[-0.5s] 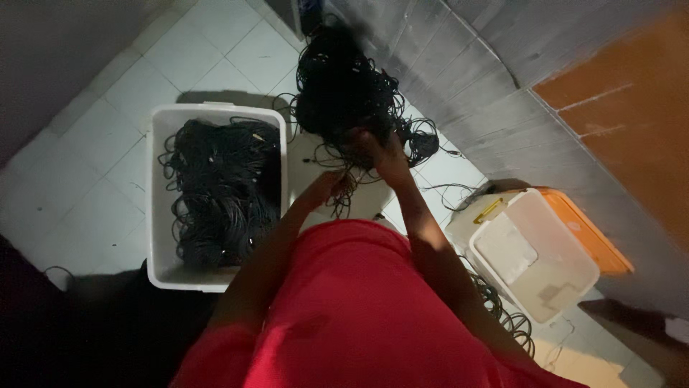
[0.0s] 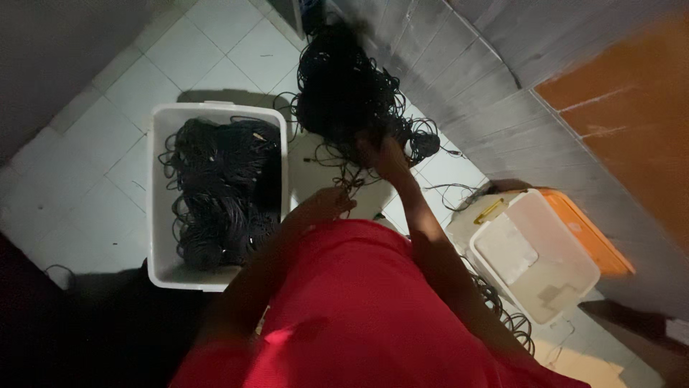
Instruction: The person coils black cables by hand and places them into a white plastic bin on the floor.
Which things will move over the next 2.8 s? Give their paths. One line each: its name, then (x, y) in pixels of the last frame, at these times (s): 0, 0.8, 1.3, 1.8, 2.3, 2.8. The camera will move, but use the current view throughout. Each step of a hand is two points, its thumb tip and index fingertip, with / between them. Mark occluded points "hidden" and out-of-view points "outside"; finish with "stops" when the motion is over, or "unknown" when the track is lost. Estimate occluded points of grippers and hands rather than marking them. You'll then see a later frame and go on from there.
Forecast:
left hand: (356, 203)/(345, 207) (350, 158)/(340, 151) (334, 156)/(328, 165) (351, 183)/(345, 188) (354, 178)/(343, 183) (330, 153)/(333, 149)
right hand: (362, 142)/(364, 135) (345, 187)/(344, 199) (356, 180)/(343, 175) (368, 127)/(365, 118) (351, 172)/(349, 186) (377, 175)/(351, 189)

